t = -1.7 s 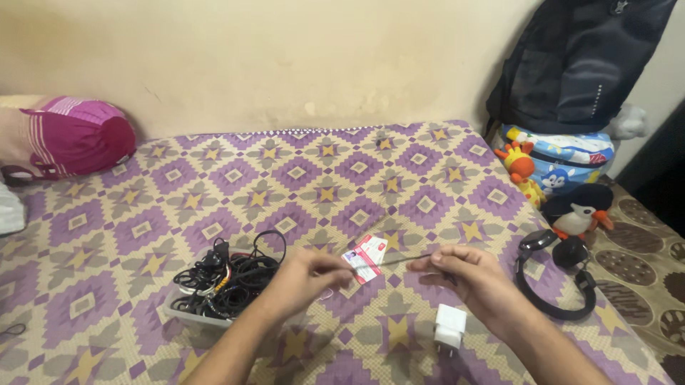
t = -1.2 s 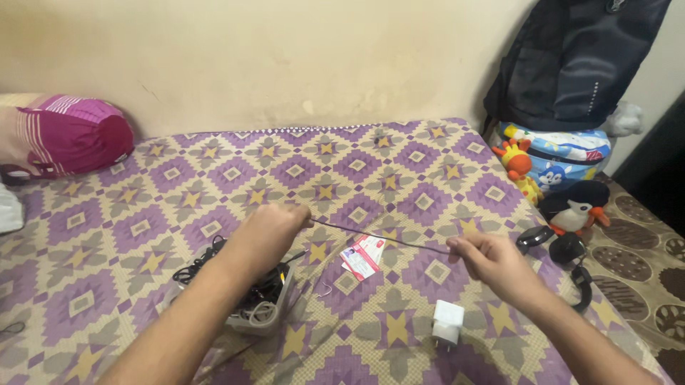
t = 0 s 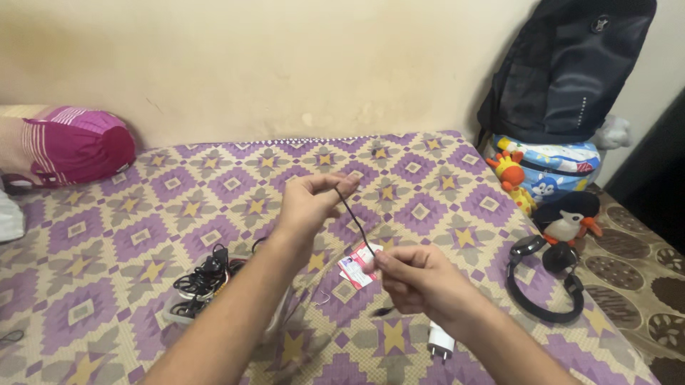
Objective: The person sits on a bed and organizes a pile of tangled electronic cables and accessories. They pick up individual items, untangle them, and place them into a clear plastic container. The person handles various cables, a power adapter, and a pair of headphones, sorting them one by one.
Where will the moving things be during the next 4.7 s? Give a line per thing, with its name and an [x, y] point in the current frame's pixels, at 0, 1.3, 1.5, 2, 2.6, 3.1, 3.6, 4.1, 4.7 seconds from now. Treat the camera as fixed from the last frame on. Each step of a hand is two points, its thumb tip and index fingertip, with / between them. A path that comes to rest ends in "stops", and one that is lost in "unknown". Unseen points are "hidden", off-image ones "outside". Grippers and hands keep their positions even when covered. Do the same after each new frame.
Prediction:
short black cable: [359, 227] [388, 240] [388, 246] [385, 253] [378, 286] [279, 280] hidden hidden hidden
white power adapter: [441, 339] [441, 339] [441, 339] [441, 339] [441, 339] [441, 339] [441, 339] [432, 339] [287, 264]
left hand: [357, 181]/[356, 189] [384, 242]/[394, 247] [384, 243]/[390, 240] [384, 263]/[384, 259] [378, 282]/[379, 263] [270, 283]/[270, 271] [256, 298]/[257, 294] [390, 308]/[386, 301] [277, 271]/[278, 257]
right hand: [384, 256]/[381, 275] [392, 262]/[395, 247] [387, 269]/[392, 246] [394, 275]/[390, 265] [394, 287]/[392, 283] [293, 283]/[295, 279] [295, 310]/[289, 299] [441, 363]/[422, 323] [269, 277]/[279, 251]

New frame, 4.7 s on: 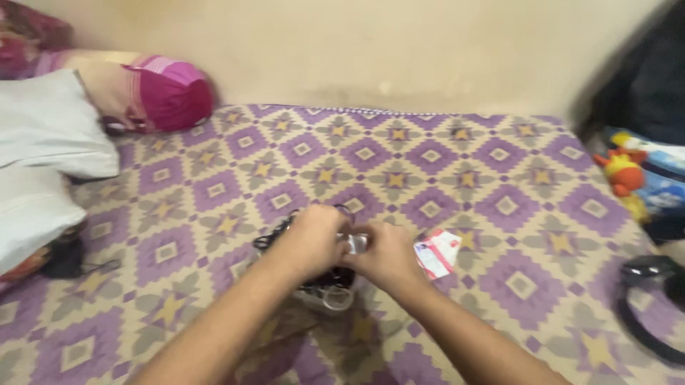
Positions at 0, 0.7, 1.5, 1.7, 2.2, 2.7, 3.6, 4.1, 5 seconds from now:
white power adapter: [353, 244] [275, 280] [315, 285] stops
red and white cards: [438, 253] [438, 253] [427, 239] [433, 237] [450, 224] [442, 256] [451, 255] [438, 255] hidden
left hand: [341, 249]/[343, 234] [272, 262]/[256, 263] [423, 252]/[400, 248] [424, 257]/[414, 235] [435, 252]/[430, 233] [424, 268]/[422, 225] [431, 272]/[442, 229] [423, 243]/[424, 235] [367, 226]/[366, 215]
right hand: [335, 255]/[345, 229] [290, 298]/[295, 274] [443, 257]/[445, 253] [435, 253]/[432, 251] [436, 249]/[443, 238] [443, 277]/[453, 234] [436, 277]/[442, 235] [440, 268]/[439, 259] [438, 235]/[439, 230]

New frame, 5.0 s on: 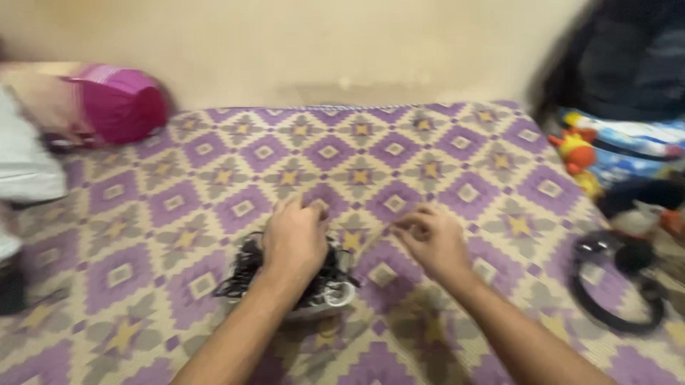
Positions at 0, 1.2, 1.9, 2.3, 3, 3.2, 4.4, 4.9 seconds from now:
black headphones: [616, 280] [318, 222] [275, 254] [302, 252] [311, 231] [350, 179] [494, 258] [494, 258]
clear plastic container: [291, 282] [291, 282] [291, 282] [312, 293] [315, 286] stops
left hand: [319, 229]/[317, 218] [326, 285]/[320, 263] [266, 264]/[243, 265] [292, 263]/[268, 255] [306, 284]/[307, 273] [343, 238]/[350, 224] [336, 253]/[335, 243] [302, 280]/[298, 272]
right hand: [394, 232]/[395, 227] [351, 277]/[331, 262] [306, 286]/[312, 256] [336, 288]/[342, 258] [348, 276]/[337, 267] [381, 239]/[373, 229] [367, 270]/[367, 263] [327, 275]/[320, 263]

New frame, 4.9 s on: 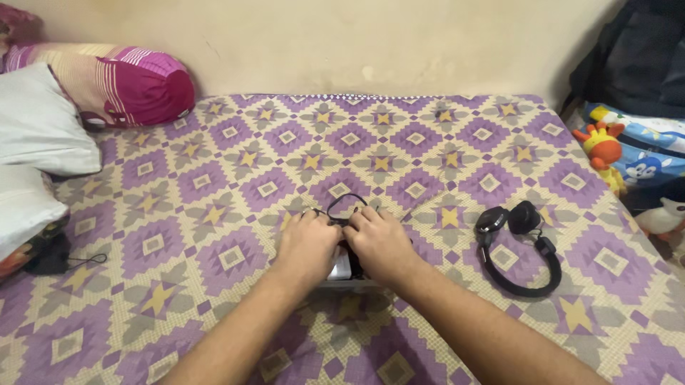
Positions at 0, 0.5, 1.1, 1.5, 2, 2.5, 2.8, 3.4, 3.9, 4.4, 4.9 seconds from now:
red and white cards: hidden [394, 194] [430, 219] [446, 230] [438, 241] stops
clear plastic container: [340, 265] [340, 265] [340, 265] [340, 265] [340, 251] [265, 248] [260, 258] stops
black cable with yellow plug: hidden hidden hidden hidden [358, 227] [358, 227] [286, 228] [326, 179] [490, 243] [476, 283] [466, 290]
left hand: [334, 248]/[330, 241] [377, 206]/[380, 198] [443, 232]/[439, 231] [429, 224]/[430, 221] [305, 204]/[288, 217] [238, 212]/[223, 210] [280, 230]/[265, 215] [310, 158]/[284, 164] [467, 213]/[455, 214] [381, 224]/[371, 216] [282, 253]/[266, 239]
right hand: [357, 244]/[351, 234] [411, 199]/[402, 191] [465, 234]/[455, 218] [439, 236]/[441, 229] [390, 217]/[390, 232] [307, 228]/[313, 235] [307, 225]/[316, 232] [352, 147]/[346, 154] [505, 210]/[497, 219] [452, 237]/[461, 224] [290, 254]/[288, 248]

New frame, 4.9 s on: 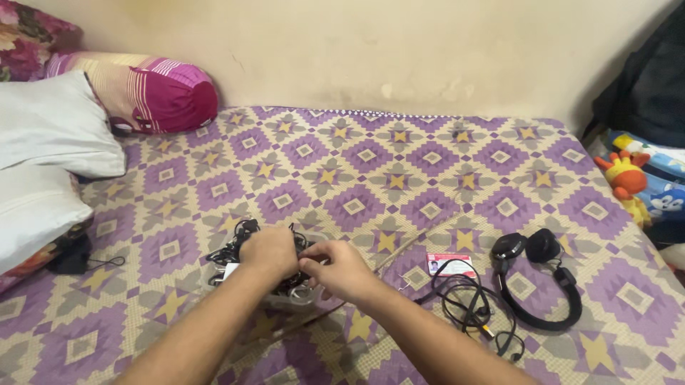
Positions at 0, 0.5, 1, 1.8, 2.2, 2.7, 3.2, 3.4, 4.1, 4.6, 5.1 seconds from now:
small coiled black cable: [299, 262] [403, 218] [456, 285] [450, 282] [450, 282] [450, 282] [450, 282] [450, 282] [450, 282] [450, 282] hidden
shiny beaded loop: hidden hidden [286, 269] [363, 237] [406, 219] [407, 279] [408, 287] stops
coiled white cable: [303, 292] [303, 292] [303, 292] [303, 292] [303, 292] [301, 292] [299, 291] [298, 288] [394, 155] [438, 229] [445, 229]
large black cable bundle: hidden hidden hidden hidden hidden hidden hidden hidden [308, 268] [306, 260] [304, 253]
left hand: [296, 263]/[281, 248] [415, 196]/[408, 187] [440, 265]/[437, 255] [289, 242]/[290, 236] [399, 208]/[398, 198] [352, 245]/[344, 233] [301, 288]/[307, 275] [302, 281]/[305, 274] [376, 143]/[385, 155] [314, 245]/[312, 237] [304, 279]/[303, 274]
right hand: [303, 265]/[302, 259] [415, 208]/[408, 207] [478, 268]/[488, 255] [344, 259]/[344, 250] [391, 244]/[387, 251] [414, 271]/[414, 245] [315, 271]/[318, 261] [319, 261]/[320, 255] [392, 178]/[393, 184] [427, 249]/[433, 236] [371, 269]/[375, 258]

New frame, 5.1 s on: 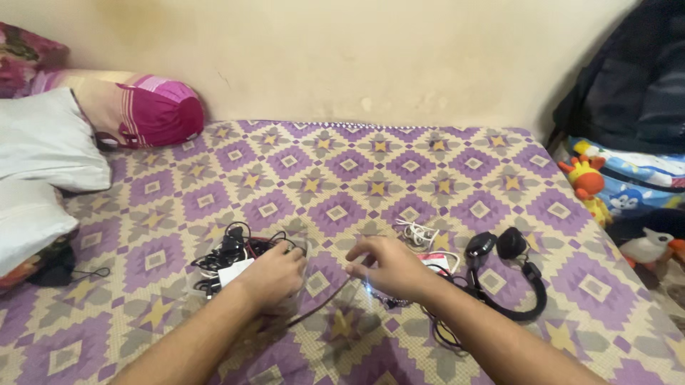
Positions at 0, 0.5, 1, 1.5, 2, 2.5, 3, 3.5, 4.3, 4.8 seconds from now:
white power adapter: [234, 273] [234, 273] [234, 273] [265, 267] [432, 236] [405, 265] [394, 260] [394, 260] hidden hidden
large black cable bundle: [283, 257] [371, 222] [432, 269] [442, 281] stops
bundled black cable: hidden hidden hidden hidden hidden hidden [237, 258] [319, 229] [425, 270] [425, 270]
left hand: [285, 284]/[284, 279] [373, 190]/[371, 190] [380, 246]/[377, 238] [256, 265]/[257, 253] [421, 258]/[432, 223] [289, 220]/[288, 211] [244, 267]/[235, 236] [329, 207]/[331, 205] [246, 278]/[228, 266] [238, 201]/[227, 197]
right hand: [348, 270]/[352, 259] [372, 215]/[367, 193] [441, 275]/[451, 229] [343, 256]/[345, 233] [424, 240]/[429, 227] [395, 253]/[395, 245] [294, 266]/[294, 260] [314, 236]/[317, 211] [333, 258]/[342, 245] [335, 258]/[340, 251]

